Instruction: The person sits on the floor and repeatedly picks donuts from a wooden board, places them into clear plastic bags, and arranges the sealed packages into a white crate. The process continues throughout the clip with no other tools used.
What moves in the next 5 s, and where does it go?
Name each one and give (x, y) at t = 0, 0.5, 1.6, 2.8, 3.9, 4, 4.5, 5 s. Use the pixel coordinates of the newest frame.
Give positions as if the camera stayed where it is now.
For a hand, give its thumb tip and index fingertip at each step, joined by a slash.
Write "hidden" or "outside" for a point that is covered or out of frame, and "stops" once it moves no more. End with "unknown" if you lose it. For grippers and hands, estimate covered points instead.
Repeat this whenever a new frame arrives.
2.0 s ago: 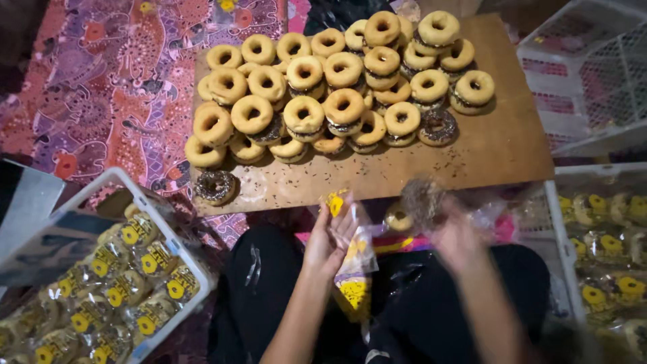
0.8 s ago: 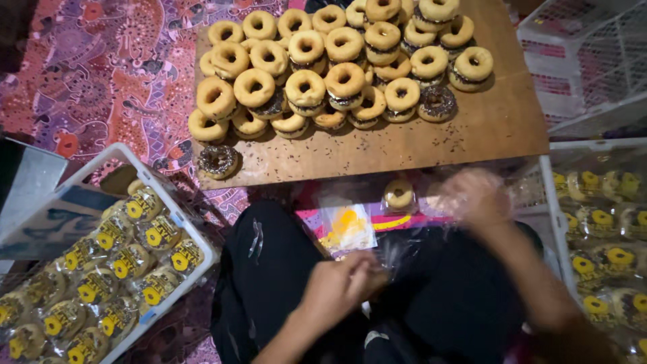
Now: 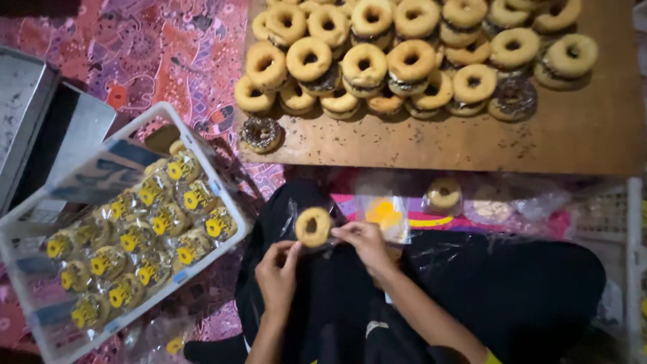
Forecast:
chocolate sprinkle donut: (313, 226) (448, 212) outside hidden hidden hidden hidden hidden
clear plastic bag with yellow label: (313, 229) (447, 213) outside hidden hidden hidden hidden hidden
bagged donut: (444, 194) hidden outside hidden hidden hidden hidden hidden
chocolate sprinkle donut: (513, 98) (513, 98) (513, 98) (513, 98) (513, 98) (513, 98) (447, 227) (387, 204)
clear plastic bag with yellow label: hidden hidden hidden hidden (340, 197) (336, 197) (410, 199) (415, 219)
left hand: (298, 243)/(293, 239) (419, 217)/(417, 207) (438, 277)/(454, 285) (368, 226)/(367, 215) (331, 188)/(347, 188) (328, 187)/(346, 185) (385, 193)/(416, 188) (402, 207)/(411, 204)
right hand: (340, 231)/(339, 231) (455, 218)/(468, 202) outside outside (467, 154)/(473, 134) (501, 135)/(571, 87) (450, 255)/(535, 223) (446, 267)/(491, 231)

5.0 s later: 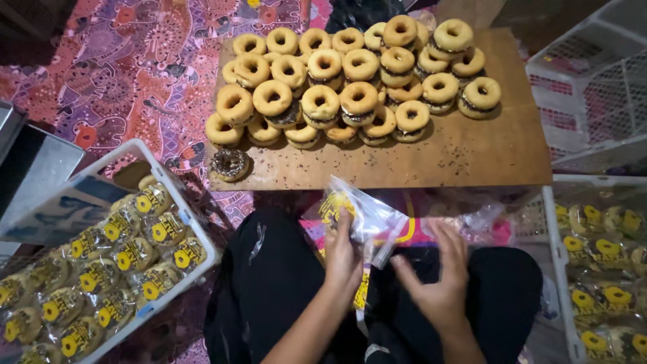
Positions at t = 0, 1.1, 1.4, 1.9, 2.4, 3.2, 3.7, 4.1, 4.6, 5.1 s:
chocolate sprinkle donut: (337, 211) (370, 303) (324, 279) (263, 247) (401, 210) stops
clear plastic bag with yellow label: (359, 218) (371, 295) (367, 292) (262, 247) (401, 210) stops
chocolate sprinkle donut: (320, 102) (320, 102) (320, 102) (320, 102) (320, 102) (320, 102) (320, 102) (320, 102) (323, 86) (355, 224)
clear plastic bag with yellow label: hidden hidden hidden hidden hidden (358, 251) (345, 233) (318, 200) (277, 173) (334, 192)
left hand: (348, 210)/(357, 208) (363, 274)/(369, 266) (366, 277)/(377, 265) (250, 269)/(248, 267) (380, 233)/(377, 225) (343, 220)/(358, 224) (332, 217)/(336, 213) (273, 207)/(293, 187) (264, 177)/(281, 164) (325, 191)/(329, 172)
right hand: (384, 253)/(413, 216) (389, 249)/(389, 234) (382, 312)/(368, 278) (293, 254)/(293, 254) (400, 208)/(421, 203) (361, 227)/(378, 194) (354, 224)/(343, 212) (348, 239)/(345, 206) (322, 101)/(327, 92) (369, 211)/(353, 200)

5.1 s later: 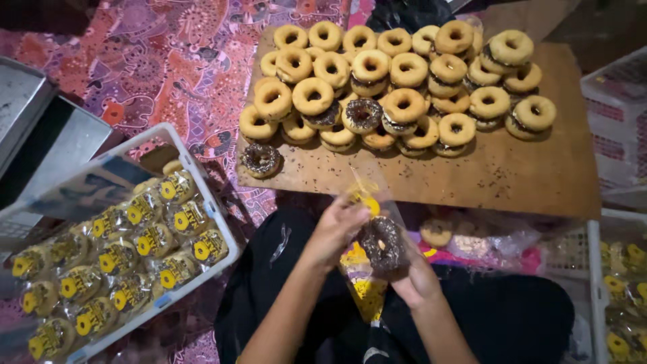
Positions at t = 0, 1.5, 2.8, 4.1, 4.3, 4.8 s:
chocolate sprinkle donut: (383, 244) (385, 312) (396, 245) (423, 228) (430, 223) (430, 223)
clear plastic bag with yellow label: (370, 210) (384, 310) (393, 246) (423, 228) (430, 223) (430, 223)
chocolate sprinkle donut: (403, 105) (403, 105) (403, 105) (403, 105) (393, 103) (394, 256)
clear plastic bag with yellow label: hidden hidden hidden (331, 224) (334, 216) (372, 222)
left hand: (364, 210)/(369, 191) (377, 262)/(387, 263) (337, 289)/(330, 264) (302, 207)/(319, 206) (307, 197)/(324, 196) (358, 213)/(362, 203)
right hand: (403, 234)/(386, 219) (390, 285)/(387, 282) (412, 243)/(412, 239) (370, 221)/(360, 204) (418, 117)/(406, 101) (414, 261)/(396, 249)

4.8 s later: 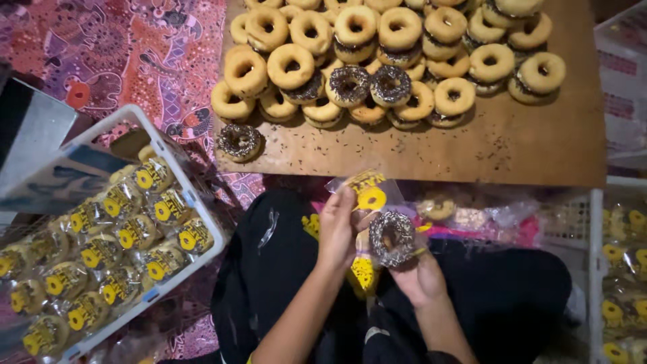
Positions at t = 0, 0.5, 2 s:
chocolate sprinkle donut: (392, 238) (394, 221) (315, 254)
clear plastic bag with yellow label: (370, 200) (398, 232) (315, 253)
left hand: (354, 193)/(359, 181) (388, 227)/(393, 213) (302, 275)/(297, 263)
right hand: (414, 240)/(396, 228) (412, 254)/(444, 223) (330, 256)/(329, 242)

